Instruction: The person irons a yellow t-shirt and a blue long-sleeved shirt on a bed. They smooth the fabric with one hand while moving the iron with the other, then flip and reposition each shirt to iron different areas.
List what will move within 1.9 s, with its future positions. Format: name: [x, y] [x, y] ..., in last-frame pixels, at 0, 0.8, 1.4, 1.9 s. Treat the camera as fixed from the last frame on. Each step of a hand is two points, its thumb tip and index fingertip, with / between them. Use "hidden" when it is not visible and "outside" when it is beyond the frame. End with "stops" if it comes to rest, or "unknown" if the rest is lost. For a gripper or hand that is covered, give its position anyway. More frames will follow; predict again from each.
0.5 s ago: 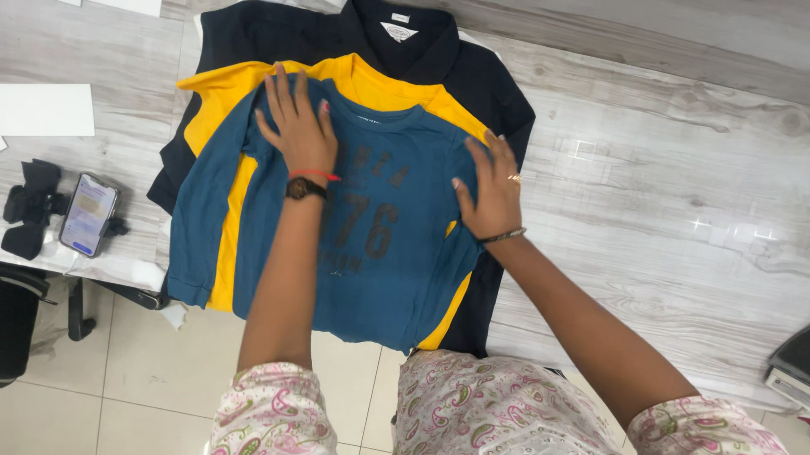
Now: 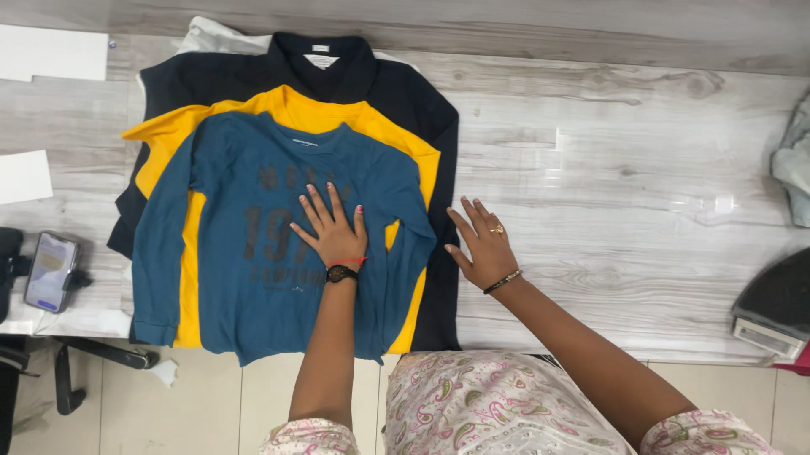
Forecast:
left hand: [358, 207]/[328, 184] [580, 293]/[571, 248] [573, 292]/[574, 251] [572, 290]/[575, 251]
right hand: [448, 247]/[451, 210] outside outside outside

